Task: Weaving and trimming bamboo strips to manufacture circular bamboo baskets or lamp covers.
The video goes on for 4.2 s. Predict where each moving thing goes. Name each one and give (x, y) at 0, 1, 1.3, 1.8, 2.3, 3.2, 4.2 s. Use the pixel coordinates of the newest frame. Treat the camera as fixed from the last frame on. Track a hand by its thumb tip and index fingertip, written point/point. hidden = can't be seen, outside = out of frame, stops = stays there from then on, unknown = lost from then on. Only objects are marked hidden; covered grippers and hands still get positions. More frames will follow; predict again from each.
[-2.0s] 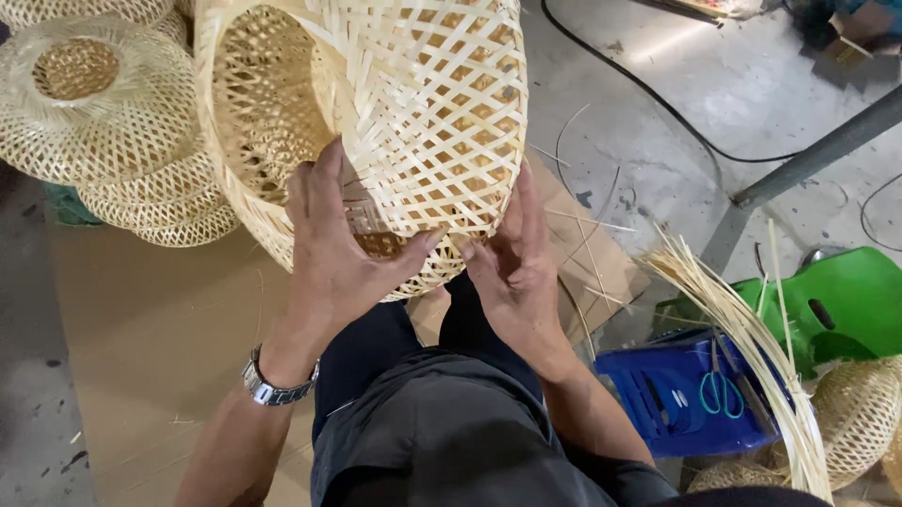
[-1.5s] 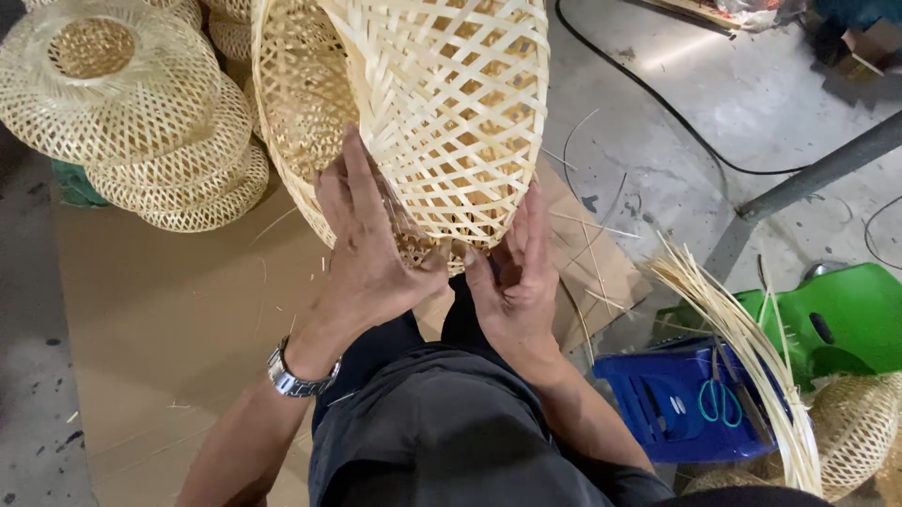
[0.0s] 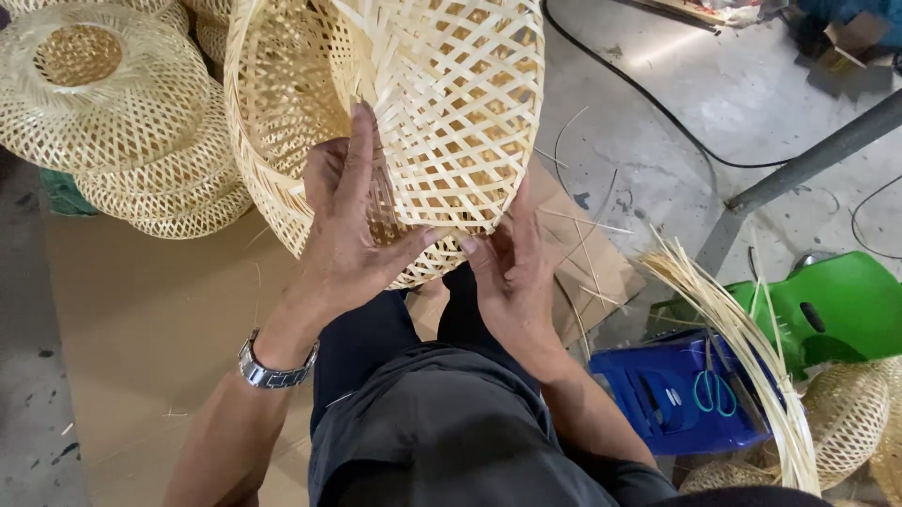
round woven bamboo lamp cover: (385, 115) (391, 116) (397, 147) (413, 179) (413, 177) (415, 174) (431, 176)
left hand: (438, 241)/(356, 112) (445, 244)/(384, 115) (439, 245)/(400, 133) (451, 255)/(429, 176) (451, 252)/(424, 177) (453, 252)/(426, 180) (425, 261)/(413, 158)
right hand: (467, 240)/(511, 171) (472, 234)/(540, 158) (461, 249)/(509, 172) (467, 258)/(500, 203) (465, 253)/(494, 201) (461, 257)/(495, 203) (494, 304)/(546, 224)

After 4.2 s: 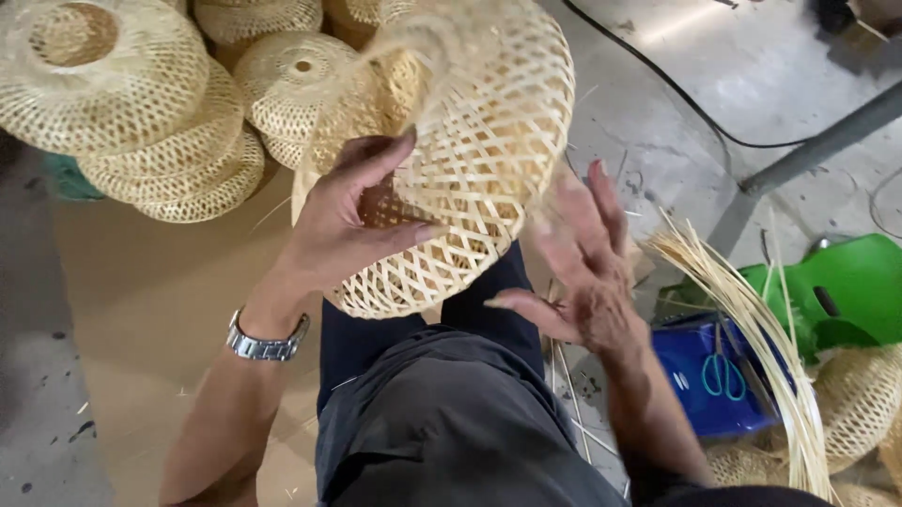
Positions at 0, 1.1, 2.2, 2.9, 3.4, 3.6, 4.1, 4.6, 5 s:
round woven bamboo lamp cover: (437, 155) (438, 205) (417, 215) stops
left hand: (431, 243)/(419, 136) (444, 279)/(419, 204) (414, 234)/(375, 190) (421, 238)/(390, 191) (433, 245)/(382, 185) (438, 251)/(388, 190) (444, 260)/(392, 199) (439, 252)/(387, 191) (436, 249)/(388, 192)
right hand: (500, 287)/(556, 206) (465, 297)/(488, 208) (470, 277)/(467, 272) stops

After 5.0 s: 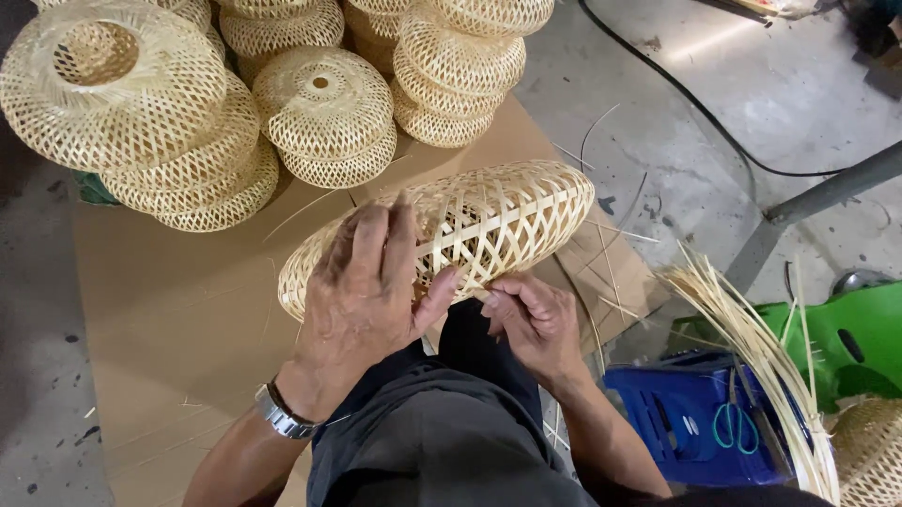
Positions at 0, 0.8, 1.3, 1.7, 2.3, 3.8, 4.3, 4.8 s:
round woven bamboo lamp cover: (440, 239) (446, 237) (450, 241) (454, 249) (452, 250) (411, 168) (395, 171) (391, 183)
left hand: (454, 271)/(409, 213) (433, 262)/(418, 212) (451, 281)/(428, 226) (448, 323)/(424, 214) (452, 344)/(441, 220) (409, 191)/(379, 216) (399, 188)/(371, 215) (398, 188)/(367, 221)
right hand: (493, 294)/(490, 290) (487, 290)/(509, 273) (475, 285)/(488, 278) (491, 300)/(507, 292) (501, 297)/(517, 291) (511, 262)/(515, 251) (506, 254)/(498, 236) (504, 246)/(499, 226)

